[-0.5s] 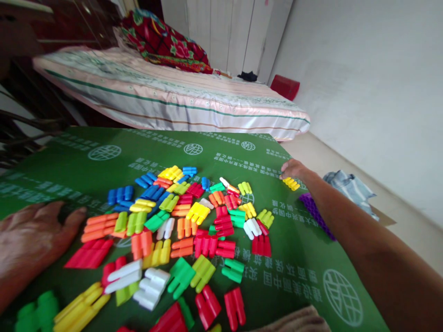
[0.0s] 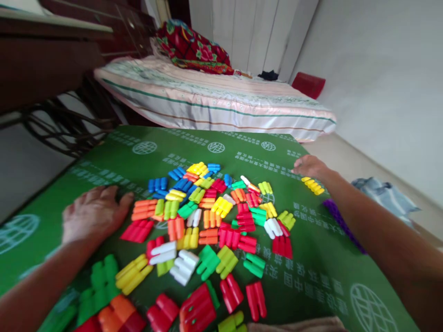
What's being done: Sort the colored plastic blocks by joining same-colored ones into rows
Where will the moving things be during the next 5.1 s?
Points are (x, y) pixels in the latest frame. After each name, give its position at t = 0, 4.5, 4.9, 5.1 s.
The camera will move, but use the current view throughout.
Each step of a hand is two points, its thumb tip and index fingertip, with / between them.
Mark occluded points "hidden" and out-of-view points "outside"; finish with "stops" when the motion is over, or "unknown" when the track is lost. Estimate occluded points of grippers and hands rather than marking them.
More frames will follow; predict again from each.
right hand: (293, 172)/(295, 171) (298, 176)/(298, 173) (274, 170)/(276, 168) (206, 225)/(209, 228)

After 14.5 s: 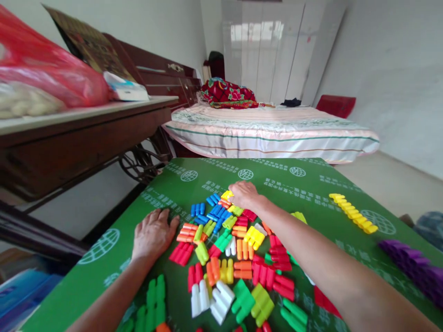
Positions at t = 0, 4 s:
yellow three-prong block: (227, 196) (340, 191)
right hand: (231, 199)/(231, 196) (301, 204)/(299, 204)

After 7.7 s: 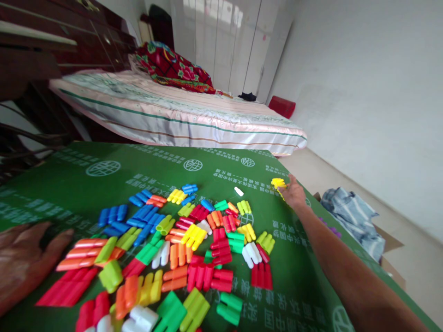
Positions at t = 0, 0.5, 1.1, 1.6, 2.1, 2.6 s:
yellow three-prong block: (177, 196) (177, 196) (177, 196) (173, 202) (202, 202) (284, 253)
right hand: (281, 188)/(289, 177) (287, 183)/(295, 173) (243, 214)/(238, 213) (175, 206)/(173, 207) (202, 211)/(191, 202) (292, 262)/(275, 248)

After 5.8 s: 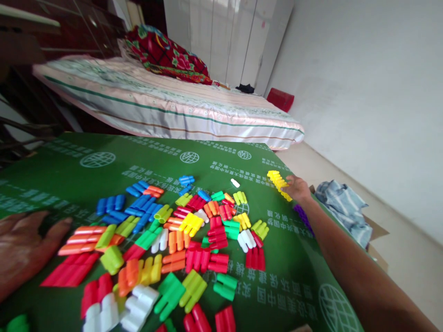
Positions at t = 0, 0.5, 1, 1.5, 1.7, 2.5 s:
yellow three-prong block: (192, 224) (192, 224) (192, 224) (185, 231) (219, 242) (269, 284)
right hand: (282, 188)/(286, 180) (289, 178)/(292, 175) (247, 211)/(243, 208) (189, 237)/(185, 231) (224, 248)/(206, 241) (285, 280)/(259, 276)

